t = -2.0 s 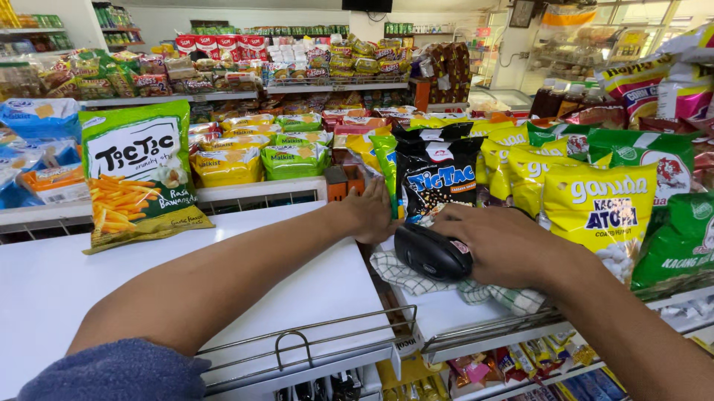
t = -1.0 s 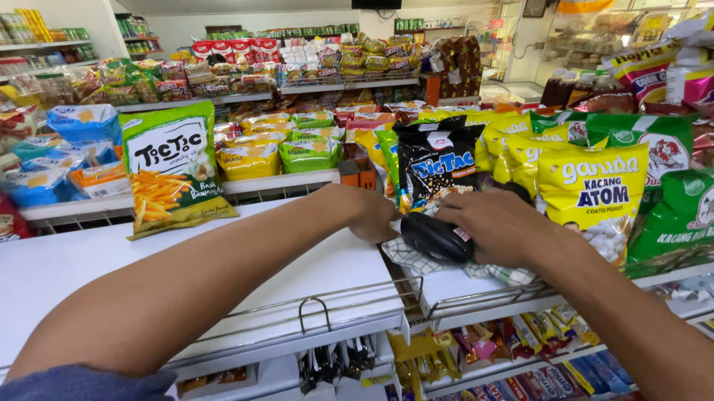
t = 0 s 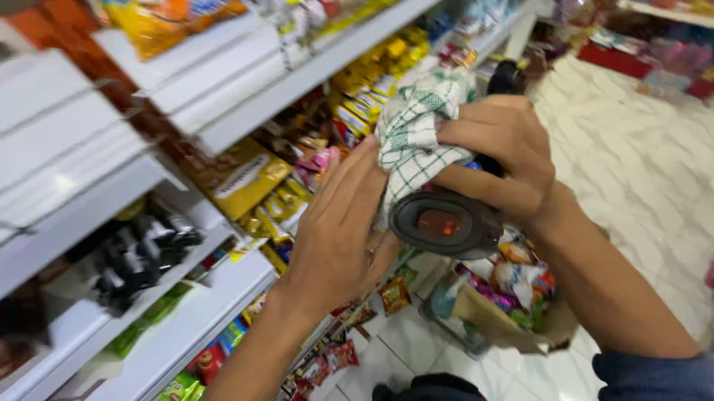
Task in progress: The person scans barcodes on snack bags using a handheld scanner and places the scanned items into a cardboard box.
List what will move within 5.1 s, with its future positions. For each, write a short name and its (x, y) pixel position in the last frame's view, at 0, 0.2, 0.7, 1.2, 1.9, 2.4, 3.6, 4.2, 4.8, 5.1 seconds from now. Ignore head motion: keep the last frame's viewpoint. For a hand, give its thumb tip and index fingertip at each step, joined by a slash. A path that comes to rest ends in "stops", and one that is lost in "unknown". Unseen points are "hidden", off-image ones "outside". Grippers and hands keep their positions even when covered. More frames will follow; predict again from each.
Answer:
black handheld barcode scanner: (448, 221) (530, 215) (540, 233) (483, 201) (569, 218) (579, 213) (560, 235) (533, 246) (512, 265) (505, 271)
green and white checkered cloth: (418, 136) (472, 195) (501, 249) (458, 194) (453, 204) stops
black TicTac snack bag: hidden hidden (560, 193) (560, 193) (560, 193) (550, 184) (511, 252) (486, 272) (455, 272) (459, 266)
left hand: (397, 229)/(387, 157) (473, 225)/(465, 180) (487, 215)/(493, 216) (469, 216)/(461, 199) (541, 202)/(540, 192) (546, 194)/(546, 185) (480, 264)/(472, 253) (488, 282)/(475, 262) (457, 273)/(448, 268) (463, 271)/(452, 265)
right hand: (437, 179)/(441, 169) (516, 209)/(521, 181) (529, 247)/(536, 222) (476, 210)/(484, 194) (549, 217)/(552, 216) (560, 211)/(561, 210) (535, 256)/(529, 244) (508, 270)/(513, 254) (506, 286)/(504, 281) (499, 294)/(498, 291)

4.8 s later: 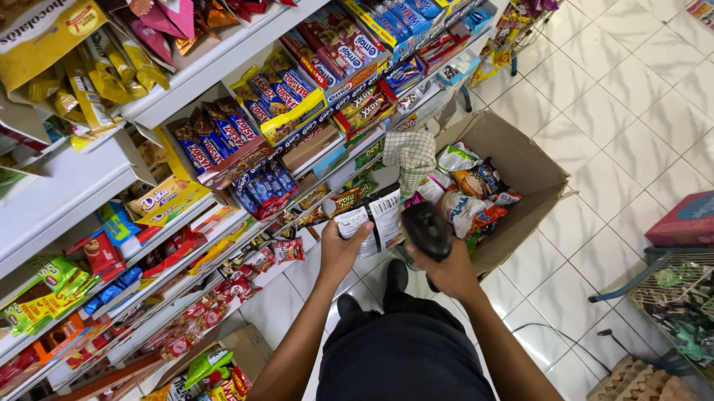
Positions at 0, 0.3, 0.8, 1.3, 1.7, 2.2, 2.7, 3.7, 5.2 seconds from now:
black handheld barcode scanner: (426, 231) (416, 235) (441, 225) (445, 165) (454, 143) (419, 197) (412, 211) (474, 262) (408, 200)
green and white checkered cloth: (409, 157) (409, 157) (409, 157) (409, 157) (419, 150) (388, 204) (371, 226) (436, 260) hidden
black TicTac snack bag: (370, 223) (376, 217) (385, 219) (381, 202) (374, 200) (376, 183) (336, 212) (370, 241) (353, 242)
left hand: (369, 224)/(364, 216) (376, 224)/(370, 215) (375, 209)/(375, 202) (384, 208)/(372, 196) (367, 202)/(358, 194) (383, 216)/(387, 188) (333, 218)/(331, 202) (351, 235)/(357, 224) (336, 266)/(353, 255)
right hand: (411, 250)/(413, 245) (400, 257)/(402, 254) (422, 243)/(434, 223) (428, 180)/(438, 170) (437, 155)/(439, 150) (413, 209)/(428, 188) (400, 235)/(413, 217) (457, 277)/(465, 269) (391, 232)/(390, 211)

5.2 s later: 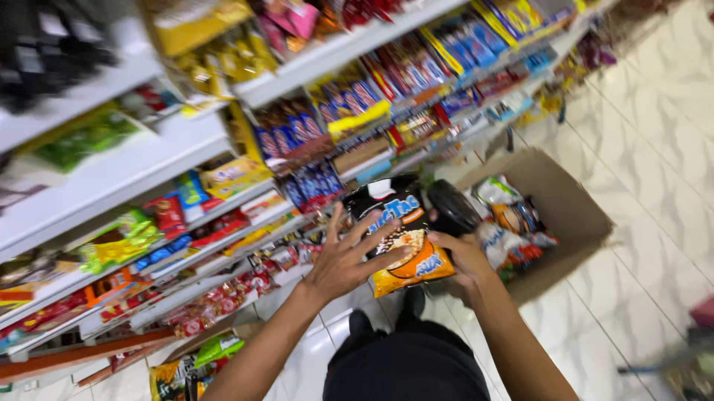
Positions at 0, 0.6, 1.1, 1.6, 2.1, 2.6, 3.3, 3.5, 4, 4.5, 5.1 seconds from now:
black handheld barcode scanner: (452, 208) (365, 88) hidden hidden outside outside (549, 100) (527, 195) (531, 247) (479, 208) (539, 214)
black TicTac snack bag: (398, 236) (206, 104) hidden outside outside hidden hidden hidden hidden hidden hidden
purple TicTac snack bag: (471, 208) (471, 208) (471, 208) (471, 208) (471, 208) (471, 208) (471, 208) (471, 208) (471, 208) (471, 208) (489, 208)
left hand: (381, 254)/(402, 243) (159, 173)/(117, 115) unknown
right hand: (431, 236)/(433, 217) (307, 126)/(319, 69) unknown

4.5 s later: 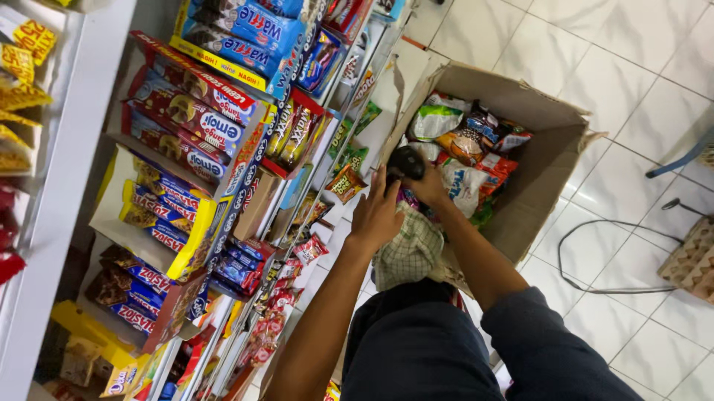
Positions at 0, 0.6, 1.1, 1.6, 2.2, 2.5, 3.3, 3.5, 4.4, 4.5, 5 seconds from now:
black handheld barcode scanner: (405, 165) (456, 163) (459, 205) (416, 208) (334, 336) (302, 392) (323, 354) (340, 341) (448, 285) (463, 278) (428, 238)
green and white checkered cloth: (407, 250) (407, 250) (407, 250) (403, 238) (317, 359) (265, 395) (293, 366) (311, 344) (396, 290) (405, 282) (409, 265)
purple TicTac snack bag: (422, 153) (410, 165) (380, 218) (350, 276) (301, 322) (278, 377) (281, 385) (303, 365) (340, 314) (347, 307) (363, 304)
left hand: (402, 213)/(393, 179) (409, 205)/(388, 164) (386, 229)/(367, 208) (346, 287)/(342, 269) (325, 358)/(297, 331) (297, 392)/(265, 376) outside/(261, 381) (284, 388)/(288, 359) (316, 331)/(337, 307) (323, 325)/(345, 302) (346, 318)/(346, 295)
right hand: (399, 176)/(410, 152) (439, 181)/(439, 161) (448, 231)/(431, 199) (422, 228)/(425, 206) (345, 347)/(332, 325) outside/(292, 388) (314, 376)/(308, 354) (329, 366)/(317, 338) (430, 299)/(436, 295) (438, 290)/(447, 282) (416, 254)/(420, 247)

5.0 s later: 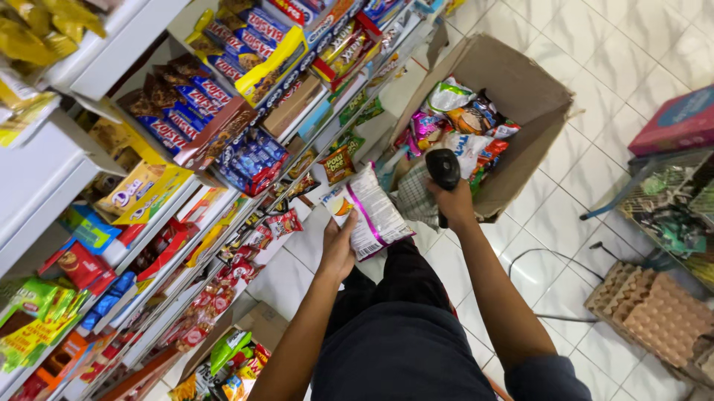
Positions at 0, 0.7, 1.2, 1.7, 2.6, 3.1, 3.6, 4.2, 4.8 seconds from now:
black handheld barcode scanner: (443, 169) (356, 264) (327, 282) (313, 254) (156, 78) hidden hidden hidden outside
purple TicTac snack bag: (366, 212) (298, 228) (272, 243) (266, 230) hidden hidden hidden hidden hidden
left hand: (352, 212)/(352, 200) (301, 237)/(281, 223) (278, 253)/(257, 240) (285, 257)/(269, 237) unknown
right hand: (427, 182)/(431, 179) (355, 290)/(352, 264) (329, 308)/(329, 288) (296, 284)/(302, 246) (85, 179)/(20, 35) unknown

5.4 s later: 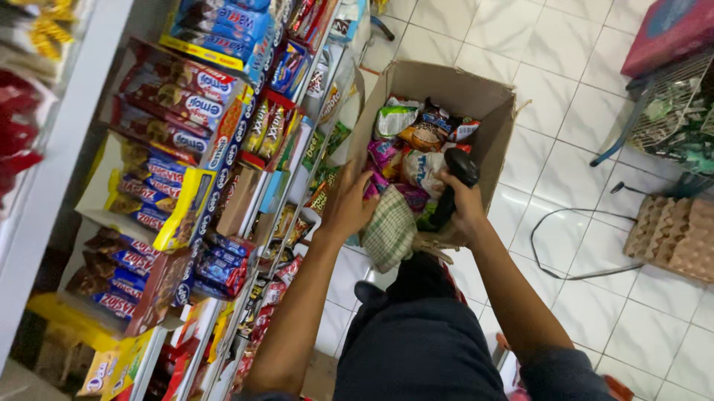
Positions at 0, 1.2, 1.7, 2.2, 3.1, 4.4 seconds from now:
black handheld barcode scanner: (459, 170) (428, 117) (420, 116) (391, 200) (396, 231) (391, 270)
green and white checkered cloth: (389, 228) (389, 228) (389, 228) (389, 228) (389, 228) (374, 225)
white TicTac snack bag: (423, 170) (382, 138) (341, 174) (347, 233) (339, 262) (348, 245)
left hand: (376, 196)/(369, 168) (392, 165)/(355, 124) (346, 186)/(348, 179) (364, 252)/(354, 230) (347, 275)/(340, 258) (365, 262)/(357, 241)
right hand: (444, 175)/(443, 169) (429, 126)/(404, 131) (403, 144)/(398, 125) (379, 231)/(379, 208) (390, 250)/(391, 246) (395, 284)/(391, 250)

